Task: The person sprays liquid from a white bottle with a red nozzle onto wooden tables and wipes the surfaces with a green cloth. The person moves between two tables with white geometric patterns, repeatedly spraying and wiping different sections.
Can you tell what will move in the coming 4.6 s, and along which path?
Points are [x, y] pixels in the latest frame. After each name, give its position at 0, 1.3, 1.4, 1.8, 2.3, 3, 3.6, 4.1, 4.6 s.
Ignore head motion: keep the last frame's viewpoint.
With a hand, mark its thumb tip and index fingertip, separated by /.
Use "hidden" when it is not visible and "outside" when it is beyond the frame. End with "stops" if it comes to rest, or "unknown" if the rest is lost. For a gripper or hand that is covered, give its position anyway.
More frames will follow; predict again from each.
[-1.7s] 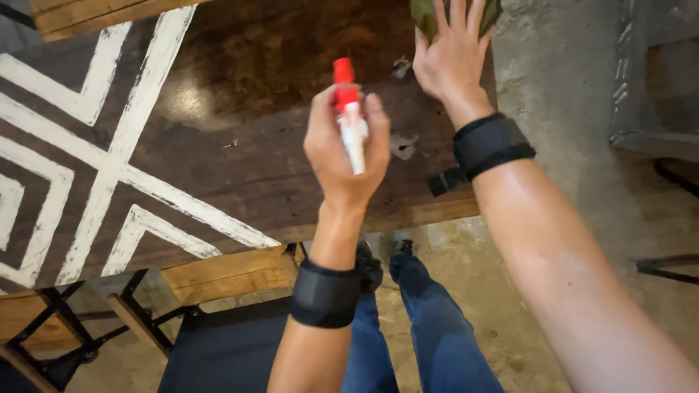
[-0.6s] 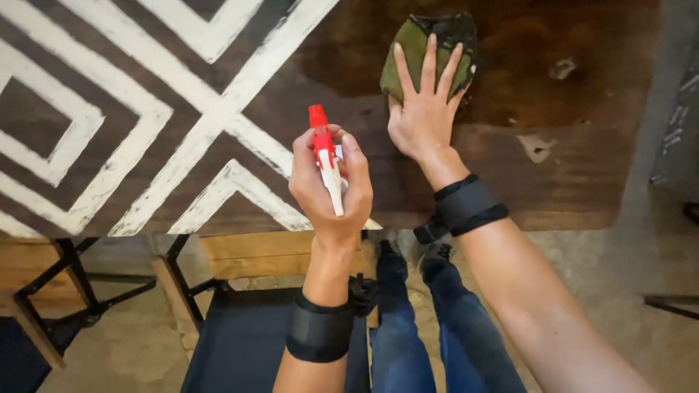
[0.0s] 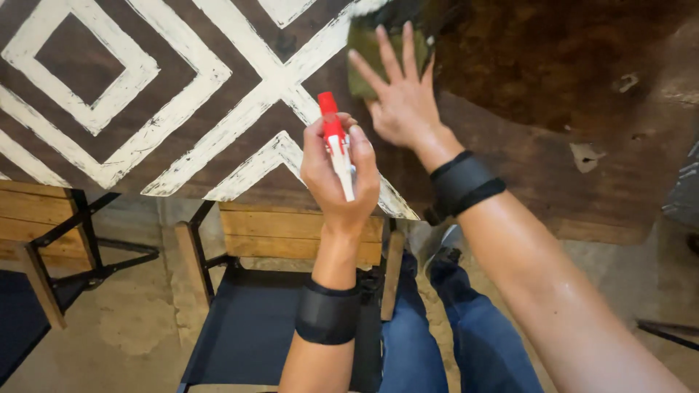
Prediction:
white spray bottle with red nozzle: [339, 147] [590, 141] [601, 150] [623, 178] [585, 235] [504, 301] [473, 309] [476, 225] [507, 209]
green cloth: [389, 52] [628, 91] [641, 100] [666, 113] outside [625, 230] [610, 236] [621, 196] [681, 167]
left hand: [356, 131]/[345, 121] [620, 126]/[613, 107] [632, 136]/[623, 118] [652, 165]/[644, 151] [613, 225]/[610, 209] [544, 292]/[511, 286] [516, 307]/[483, 294] [518, 227]/[491, 202] [526, 197]/[523, 177]
right hand: [369, 102]/[355, 50] [576, 121]/[613, 77] [590, 124]/[629, 81] [618, 137]/[659, 99] outside [653, 252]/[643, 226] [639, 257]/[633, 228] [638, 209]/[639, 187] [667, 179]/[668, 161]

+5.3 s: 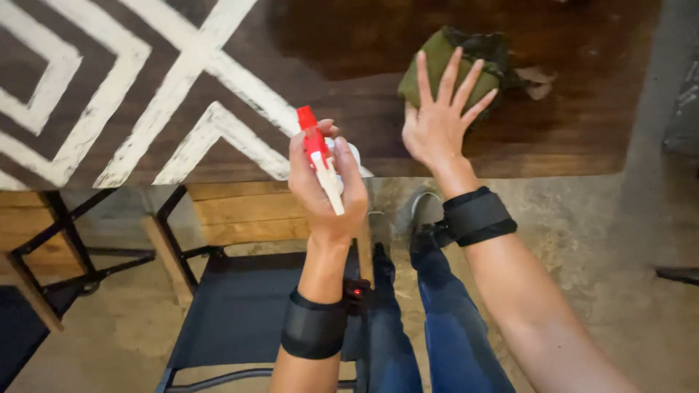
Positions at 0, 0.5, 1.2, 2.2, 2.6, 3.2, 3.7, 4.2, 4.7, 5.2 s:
white spray bottle with red nozzle: [324, 160] [264, 165] [272, 191] [426, 126] [454, 142] [418, 160] [319, 184] [253, 194] [236, 213] [334, 218]
green cloth: [455, 68] [345, 53] [302, 72] [498, 80] [563, 70] [605, 94] [498, 109] [386, 104] [315, 117] [372, 141]
left hand: [340, 142]/[327, 126] [276, 152]/[262, 138] [281, 181]/[272, 163] [446, 115]/[439, 94] [475, 129]/[472, 112] [437, 146]/[434, 132] [332, 173]/[328, 157] [265, 184]/[254, 161] [248, 201]/[234, 181] [344, 207]/[338, 185]
right hand: [407, 104]/[422, 52] [313, 93]/[304, 40] [303, 130]/[265, 96] [460, 122]/[466, 77] [517, 100]/[533, 53] [565, 95]/[595, 65] [445, 136]/[468, 98] [349, 143]/[350, 97] [292, 169]/[277, 127] [355, 185]/[348, 153]

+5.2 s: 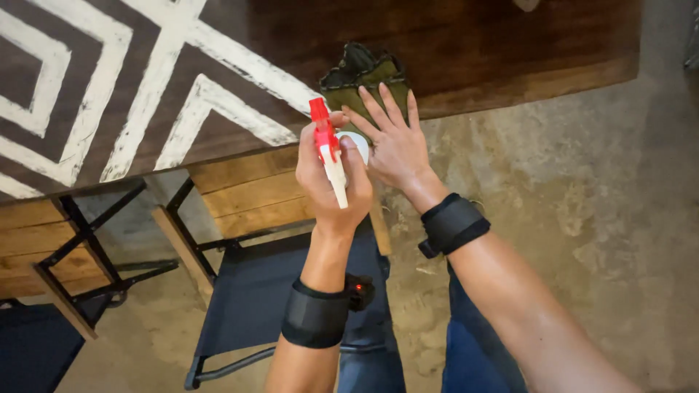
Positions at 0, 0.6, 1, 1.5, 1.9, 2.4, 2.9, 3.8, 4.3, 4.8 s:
white spray bottle with red nozzle: [334, 151] [472, 146] [518, 148] [436, 153] [313, 171] [235, 214] [202, 351] outside outside outside
green cloth: [367, 87] [498, 60] [582, 46] [581, 54] [422, 83] [312, 109] [314, 180] outside outside outside
left hand: [343, 138]/[332, 114] [486, 135]/[484, 114] [531, 136]/[533, 115] [451, 142]/[447, 120] [327, 160]/[317, 138] [244, 200]/[232, 181] [211, 332]/[201, 314] outside outside outside
right hand: [357, 139]/[344, 105] [481, 113]/[476, 64] [543, 85]/[556, 32] [526, 96]/[547, 50] [391, 136]/[392, 85] [308, 163]/[285, 122] [349, 173]/[331, 151] outside outside outside

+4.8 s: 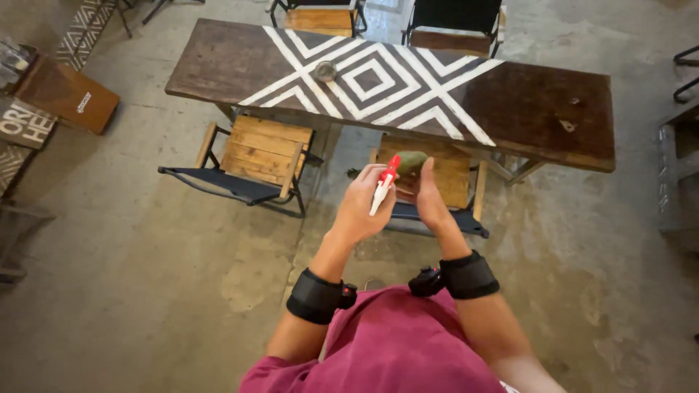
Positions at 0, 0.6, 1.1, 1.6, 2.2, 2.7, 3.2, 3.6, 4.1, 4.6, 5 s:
white spray bottle with red nozzle: [384, 186] [323, 181] [278, 158] [217, 124] [223, 99] [262, 54] [296, 12] [330, 10] [369, 25] [410, 54] [424, 58]
green cloth: [406, 169] [404, 144] [387, 113] [338, 106] [332, 99] [354, 61] [371, 43] [377, 45] [412, 59] [434, 81] [441, 88]
left hand: [391, 185]/[391, 171] [331, 179]/[334, 166] [284, 148]/[284, 138] [225, 118]/[228, 112] [234, 95]/[237, 89] [271, 49]/[276, 45] [306, 10]/[312, 8] [338, 12]/[344, 10] [376, 26]/[381, 23] [417, 55]/[418, 52] [429, 58]/[428, 56]
right hand: [426, 160]/[399, 164] [410, 149]/[410, 132] [390, 108]/[389, 88] [342, 100]/[344, 85] [337, 94]/[340, 82] [358, 59]/[361, 46] [375, 40]/[381, 31] [382, 44]/[390, 37] [417, 58]/[425, 53] [439, 81]/[446, 80] [444, 88]/[451, 86]

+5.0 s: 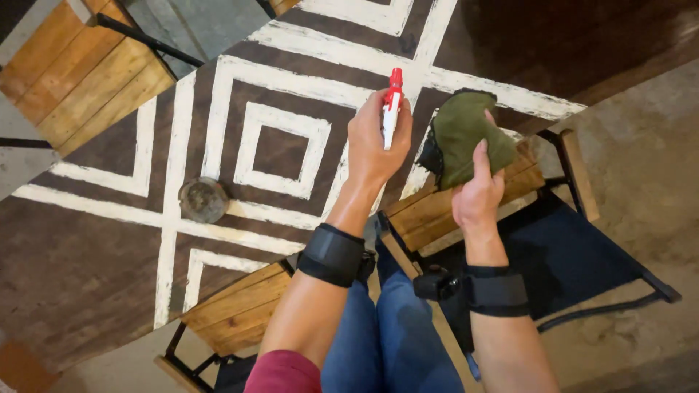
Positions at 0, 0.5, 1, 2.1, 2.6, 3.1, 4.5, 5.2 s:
white spray bottle with red nozzle: [392, 109] [389, 89] [394, 86] [287, 31] [280, 30] [283, 10] [275, 58] [315, 60]
green cloth: [466, 136] [460, 123] [462, 110] [395, 3] outside outside [328, 30] outside
left hand: [406, 105]/[397, 97] [408, 82]/[394, 84] [412, 82]/[394, 95] [308, 15]/[298, 13] [302, 14]/[295, 14] outside [284, 41]/[273, 30] [329, 43]/[323, 35]
right hand: [482, 142]/[484, 112] [474, 128]/[477, 101] [475, 113]/[477, 83] [359, 46]/outside outside outside [331, 83]/[303, 40] [428, 6]/outside

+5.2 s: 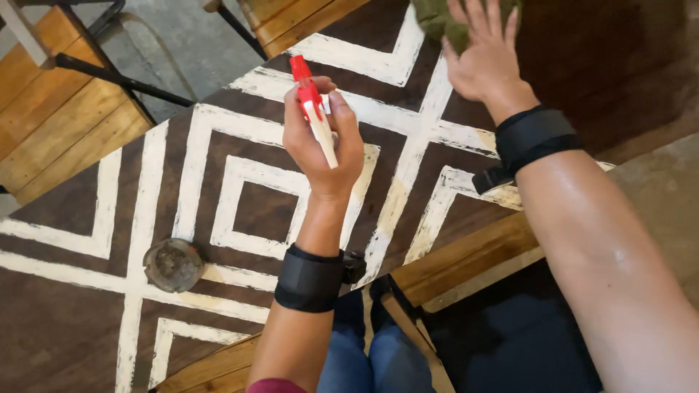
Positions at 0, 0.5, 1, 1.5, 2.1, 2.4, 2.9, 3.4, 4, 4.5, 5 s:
white spray bottle with red nozzle: [315, 112] [313, 130] [288, 185] [289, 164] [293, 163] [290, 176] [282, 205] [319, 240] [357, 221] [341, 251] [338, 288]
green cloth: [465, 17] [484, 20] [348, 90] [350, 101] [459, 64] [437, 81] [358, 151] [363, 149] [456, 111] [464, 120] [368, 188]
left hand: [333, 93]/[325, 83] [332, 109]/[324, 100] [297, 165]/[291, 155] [308, 147]/[299, 141] [313, 147]/[303, 142] [308, 156]/[297, 151] [296, 191]/[282, 174] [335, 225]/[324, 212] [372, 208]/[362, 194] [351, 233]/[348, 222] [345, 274]/[335, 261]
right hand: [444, 44]/outside [439, 48]/outside [333, 139]/[320, 90] [354, 145]/[340, 96] [440, 98]/[448, 53] [404, 119]/[412, 72] [345, 199]/[326, 156] [369, 190]/[347, 149] [447, 148]/[445, 100] [428, 152]/[437, 110] [363, 230]/[343, 193]

